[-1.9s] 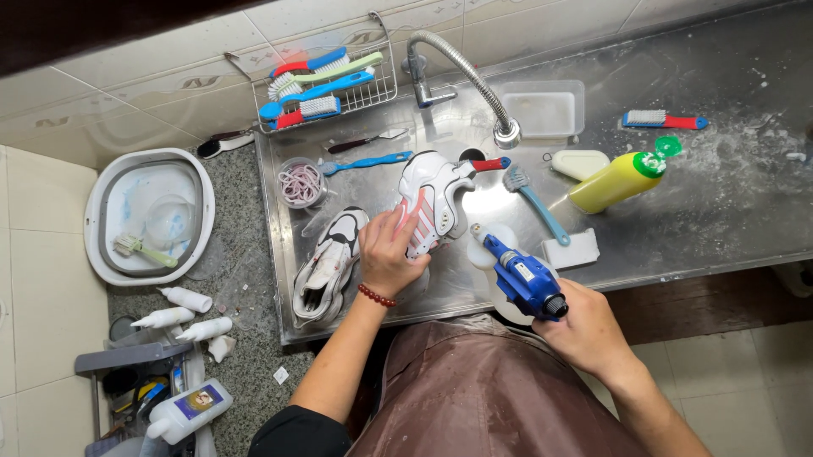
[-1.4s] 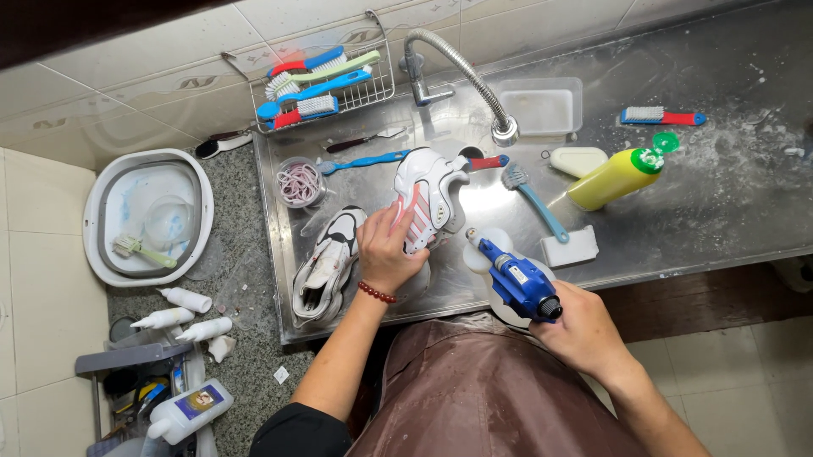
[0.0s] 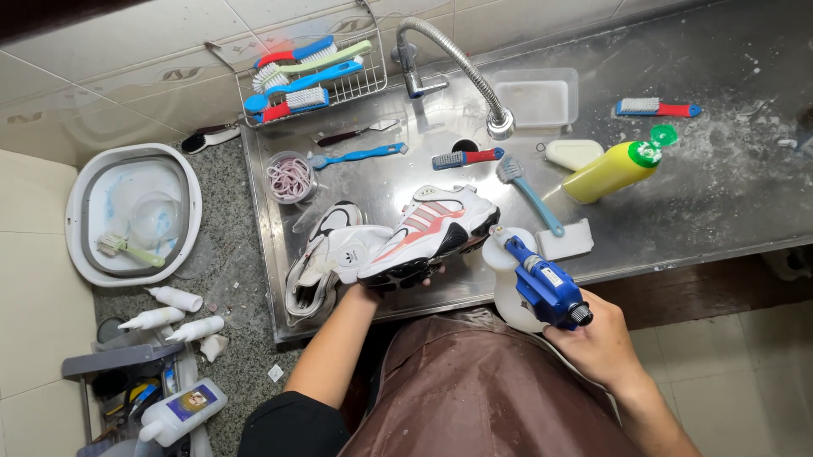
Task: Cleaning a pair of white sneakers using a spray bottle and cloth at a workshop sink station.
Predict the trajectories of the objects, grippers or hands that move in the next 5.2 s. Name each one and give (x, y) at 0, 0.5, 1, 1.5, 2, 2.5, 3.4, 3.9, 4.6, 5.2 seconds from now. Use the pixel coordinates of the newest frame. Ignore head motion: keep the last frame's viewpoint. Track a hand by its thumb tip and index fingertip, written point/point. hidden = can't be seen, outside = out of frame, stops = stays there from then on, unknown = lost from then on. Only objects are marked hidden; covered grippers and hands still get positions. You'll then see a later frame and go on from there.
white sneaker with pink stripes: (426, 235) (434, 234) (422, 245) (420, 238) (421, 236) (420, 238) (421, 242) (421, 236) (417, 219) (419, 224)
blue spray gun with white bottle: (542, 284) (556, 290) (513, 293) (517, 294) (516, 289) (519, 282) (526, 278) (544, 288) (533, 288) (538, 283)
left hand: (398, 230)/(429, 236) (402, 237)/(414, 242) (401, 238)/(414, 236) (397, 230)/(410, 225) (398, 230)/(411, 222) (397, 233)/(413, 218) (398, 237)/(415, 221) (392, 240)/(408, 217) (391, 228)/(401, 203) (390, 231)/(401, 205)
right hand: (547, 326)/(548, 301) (557, 336)/(562, 309) (530, 340)/(527, 308) (534, 337)/(532, 309) (535, 334)/(533, 306) (538, 327)/(535, 300) (542, 326)/(536, 299) (551, 334)/(550, 308) stops

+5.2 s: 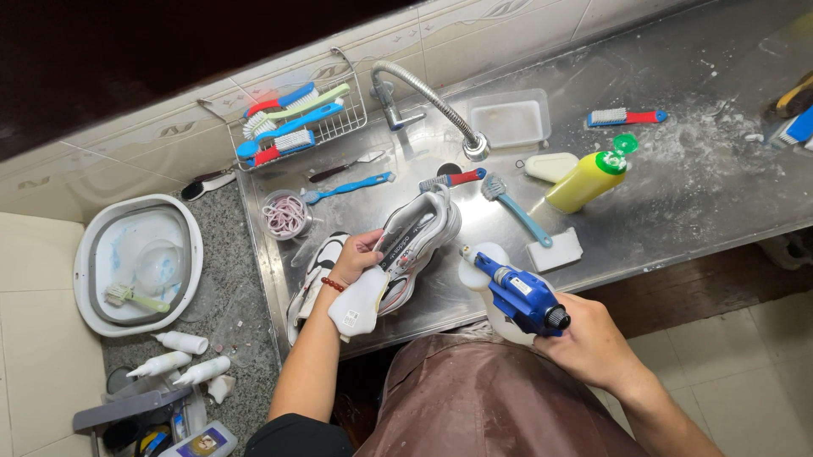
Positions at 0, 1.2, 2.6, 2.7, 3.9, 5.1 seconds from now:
white sneaker with pink stripes: (409, 248) (413, 252) (419, 261) (419, 261) (424, 258) (429, 256)
blue spray gun with white bottle: (520, 293) (528, 281) (526, 279) (525, 280) (526, 298) (537, 295)
left hand: (381, 257)/(390, 231) (384, 263)/(396, 236) (393, 269)/(407, 240) (393, 270)/(407, 239) (391, 260)/(412, 248) (398, 257)/(416, 247)
right hand: (538, 339)/(535, 315) (546, 326)/(540, 305) (545, 323)/(534, 299) (544, 323)/(533, 297) (542, 342)/(537, 316) (549, 340)/(543, 314)

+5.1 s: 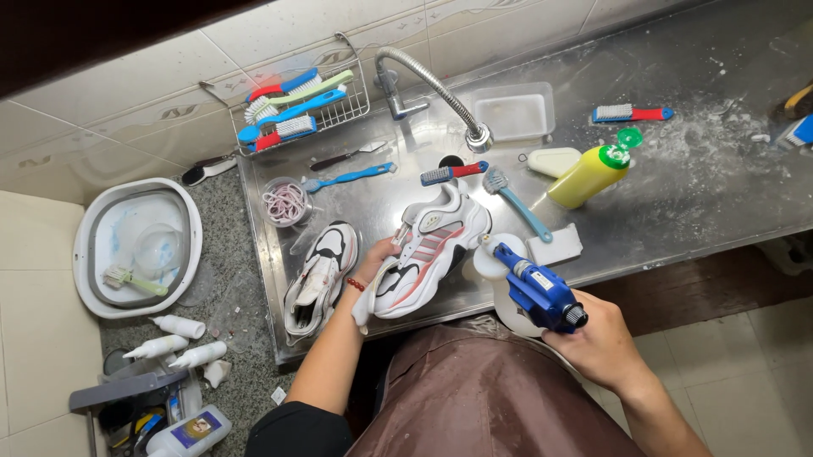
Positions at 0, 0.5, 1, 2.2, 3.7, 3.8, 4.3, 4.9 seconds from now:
white sneaker with pink stripes: (428, 248) (428, 241) (413, 218) (402, 218) (426, 245) (428, 253) (427, 250) (426, 245)
blue spray gun with white bottle: (535, 289) (549, 291) (564, 291) (549, 293) (538, 308) (527, 318) (516, 318) (505, 304)
left hand: (397, 248)/(415, 238) (403, 249)/(416, 237) (406, 252)/(395, 225) (421, 238)/(381, 211) (401, 269)/(371, 268) (404, 277)/(376, 276) (396, 275)/(375, 272) (395, 269)/(374, 263)
right hand: (545, 335)/(540, 309) (560, 337)/(563, 318) (572, 336)/(575, 320) (558, 338)/(561, 329) (556, 345)/(551, 328) (553, 355)/(544, 332) (545, 355)/(534, 330) (532, 344)/(522, 322)

